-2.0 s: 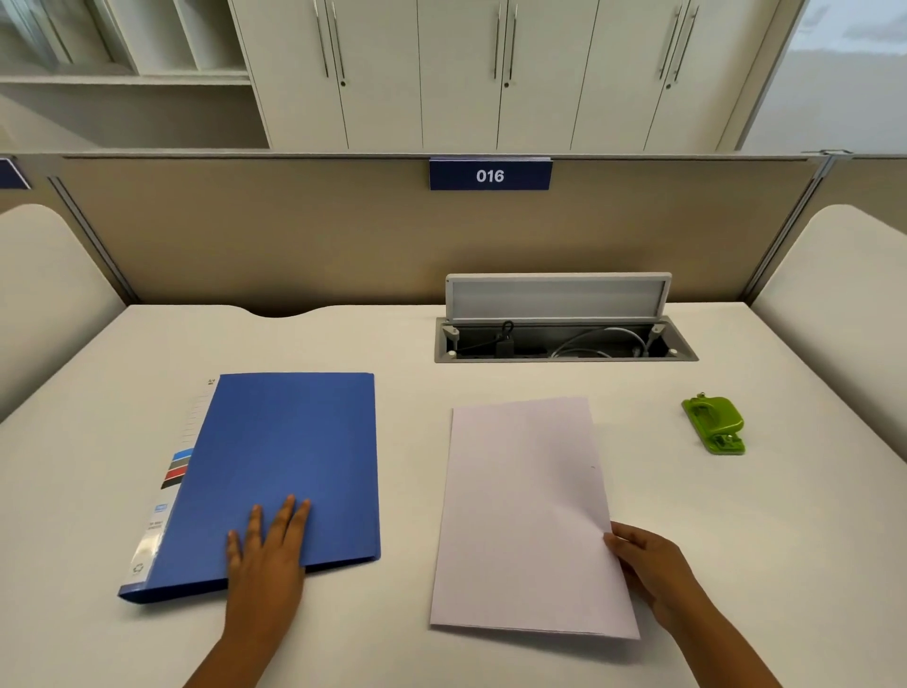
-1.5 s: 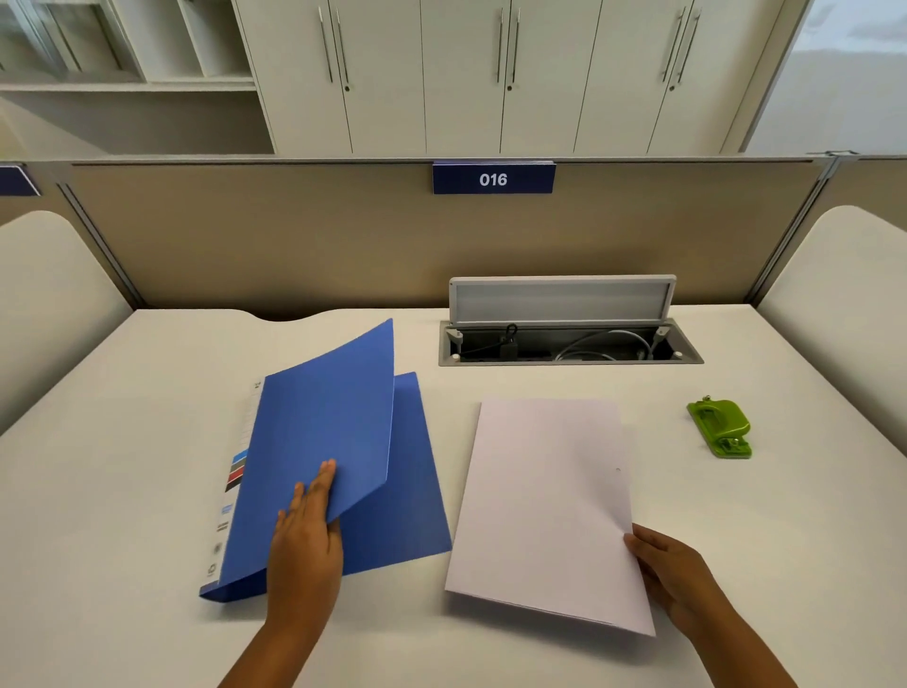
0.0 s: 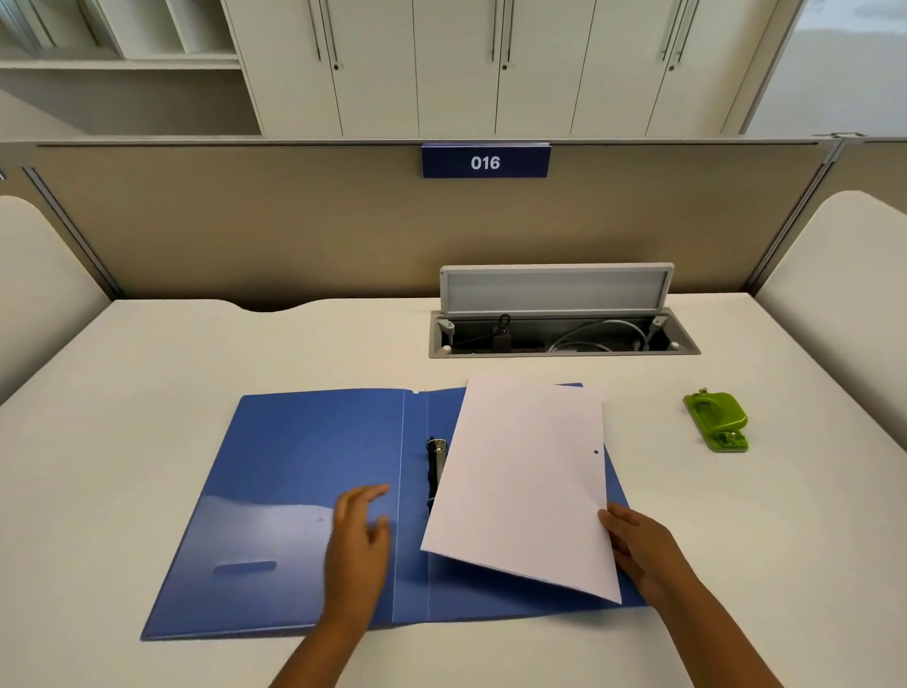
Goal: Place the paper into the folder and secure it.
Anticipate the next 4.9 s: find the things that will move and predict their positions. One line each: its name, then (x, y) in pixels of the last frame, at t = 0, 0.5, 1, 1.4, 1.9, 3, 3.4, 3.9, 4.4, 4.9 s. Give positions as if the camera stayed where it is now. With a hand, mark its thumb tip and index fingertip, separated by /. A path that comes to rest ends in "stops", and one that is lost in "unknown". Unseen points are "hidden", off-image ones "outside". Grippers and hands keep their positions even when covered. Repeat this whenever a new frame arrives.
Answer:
stack of white punched paper: (529, 479) (534, 476) (532, 476) (534, 475) (531, 481) (559, 458) (584, 482) (565, 488) (518, 494) (516, 489)
left hand: (380, 515)/(381, 485) (442, 499)/(443, 491) (444, 494)/(449, 497) (441, 497)/(450, 497) (414, 500)/(422, 495) (443, 478)/(443, 477) (429, 461)/(428, 461) (516, 449)/(508, 447) (447, 470)/(446, 477) (444, 473)/(444, 478)
right hand: (602, 512)/(600, 502) (603, 512)/(601, 502) (603, 514)/(595, 504) (603, 512)/(596, 504) (607, 509)/(599, 500) (630, 426)/(620, 418) (653, 423)/(639, 423) (534, 397)/(516, 400) (444, 421)/(446, 410) (431, 424)/(417, 409)

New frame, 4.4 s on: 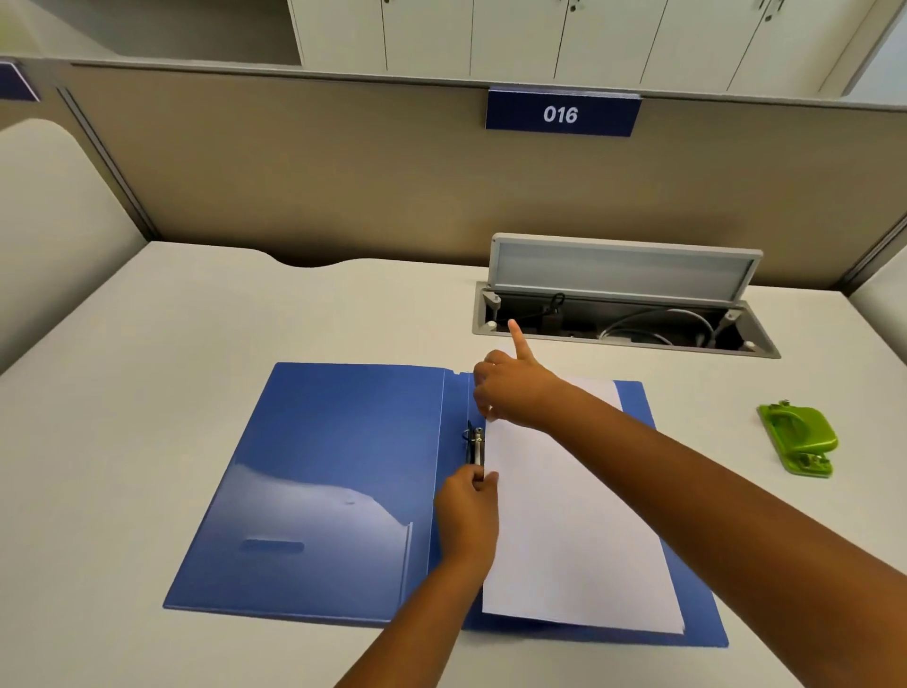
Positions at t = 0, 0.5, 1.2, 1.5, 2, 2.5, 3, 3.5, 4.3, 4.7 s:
stack of white punched paper: (567, 499) (565, 494) (572, 502) (572, 504) (570, 492) (570, 488) (563, 482) stops
left hand: (492, 465)/(488, 470) (487, 466)/(485, 471) (497, 472)/(497, 477) (495, 481)/(492, 482) (499, 493)/(495, 484) (483, 504)/(490, 499) (486, 502)/(497, 499) (482, 495)/(499, 512) (483, 495)/(497, 501) (479, 489)/(494, 509)
right hand: (490, 408)/(491, 396) (475, 411)/(460, 392) (488, 548)/(498, 500) (449, 576)/(503, 499) (500, 521)/(502, 494) (515, 513)/(502, 506) (510, 511)/(496, 520) (501, 504)/(491, 491) (499, 504)/(492, 502) (493, 512)/(487, 492)

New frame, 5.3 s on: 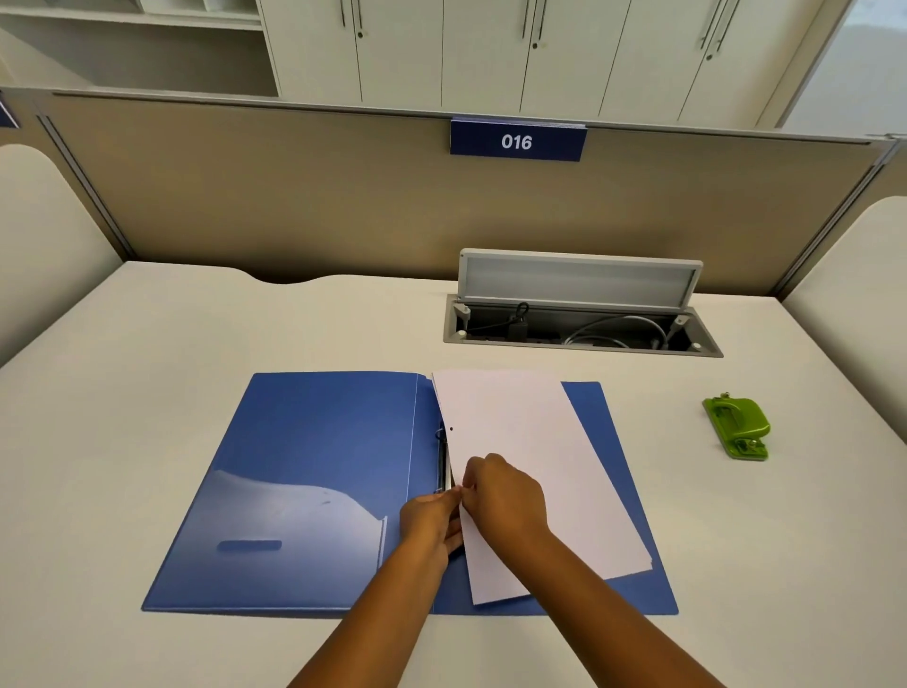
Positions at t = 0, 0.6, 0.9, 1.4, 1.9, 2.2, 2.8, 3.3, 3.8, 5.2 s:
stack of white punched paper: (530, 477) (531, 488) (536, 486) (544, 490) (539, 489) (538, 489) (534, 486) stops
left hand: (464, 489)/(465, 495) (438, 450)/(437, 457) (450, 444)/(457, 465) (472, 435)/(473, 440) (459, 437)/(461, 443) (456, 427)/(458, 438) (456, 428)/(455, 435) (457, 424)/(453, 435) (458, 426)/(452, 440) (453, 419)/(452, 419)
right hand: (470, 478)/(470, 477) (456, 510)/(462, 487) (459, 512)/(463, 492) (477, 495)/(478, 489) (483, 493)/(481, 492) (482, 492)/(480, 493) (478, 495)/(476, 496) (467, 500)/(469, 496) (464, 502)/(469, 474) (482, 456)/(469, 422)

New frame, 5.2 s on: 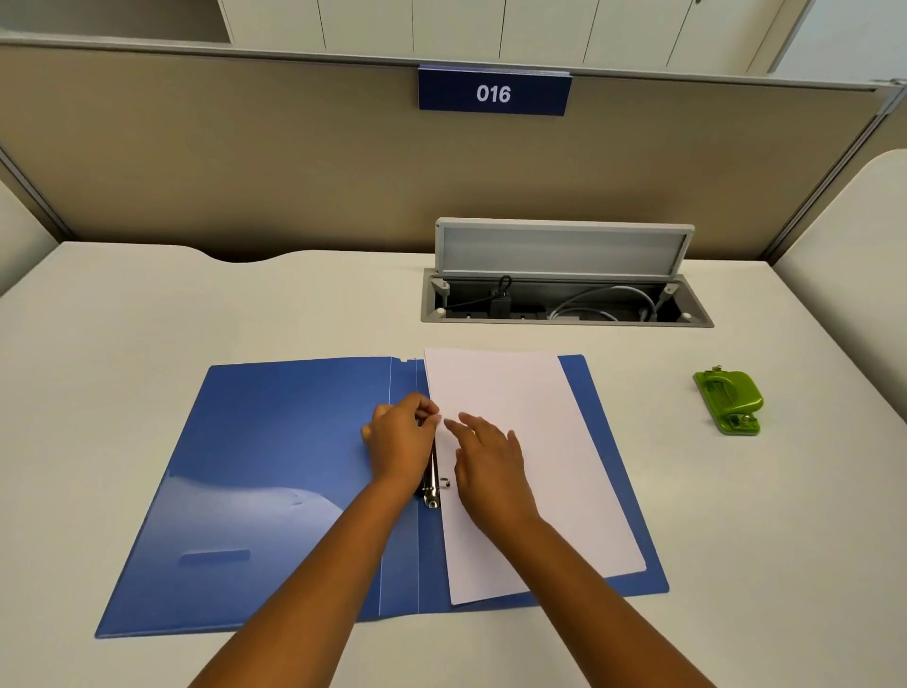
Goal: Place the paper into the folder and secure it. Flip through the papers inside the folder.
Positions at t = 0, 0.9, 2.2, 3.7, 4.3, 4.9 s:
left hand: (432, 408)/(431, 407) (437, 402)/(440, 415) (437, 404)/(430, 418) (399, 459)/(410, 415) (452, 459)/(410, 414) (526, 607)/(501, 529)
right hand: (464, 447)/(449, 411) (444, 408)/(444, 404) (455, 426)/(449, 406) (451, 452)/(449, 410) (452, 471)/(460, 421) (598, 525)/(601, 495)

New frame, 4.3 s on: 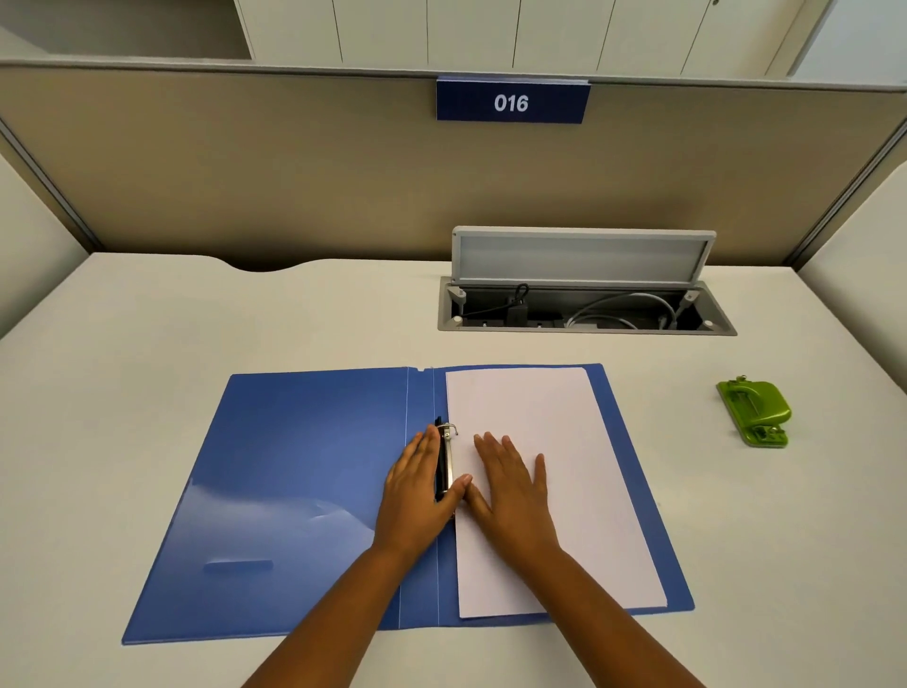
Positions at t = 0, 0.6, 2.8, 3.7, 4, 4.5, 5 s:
stack of white punched paper: (543, 487) (540, 488) (526, 514) (450, 503) (450, 503) (449, 502) (452, 514)
left hand: (472, 469)/(428, 422) (547, 622)/(521, 540) unknown
right hand: (472, 481)/(479, 429) (621, 539)/(624, 508) (386, 591)/(414, 486) (556, 480)/(543, 468) (586, 556)/(632, 504) (570, 573)/(607, 530) (574, 620)/(603, 533)

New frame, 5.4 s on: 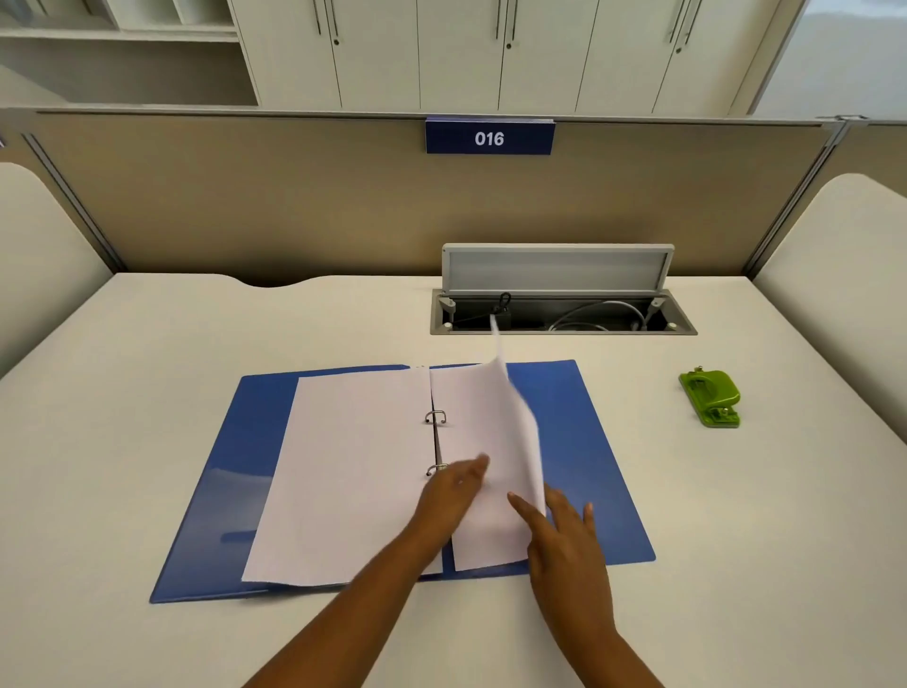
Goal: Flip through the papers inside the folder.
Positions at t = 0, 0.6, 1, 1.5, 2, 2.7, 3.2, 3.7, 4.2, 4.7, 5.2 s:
stack of white punched paper: (425, 470) (426, 468) (428, 466) (447, 466) (449, 469) (438, 468) (437, 468) (439, 468) (447, 468) (450, 464) (439, 466)
left hand: (487, 457)/(487, 460) (483, 432)/(471, 449) (478, 425)/(487, 431) (461, 436)/(465, 438) (313, 455)/(317, 462) (382, 464)/(369, 439) (582, 517)/(573, 490) (556, 493)/(534, 508) (448, 467)/(445, 498) (319, 512)/(328, 530) (277, 557)/(284, 568)
right hand: (526, 565)/(513, 498) (599, 481)/(555, 464) (609, 474)/(559, 471) (597, 484)/(574, 471) (581, 493)/(573, 475) (584, 493)/(577, 477) (591, 483)/(560, 476) (593, 486)/(558, 470) (608, 483)/(580, 476) (601, 486)/(576, 470) (583, 488)/(574, 469)

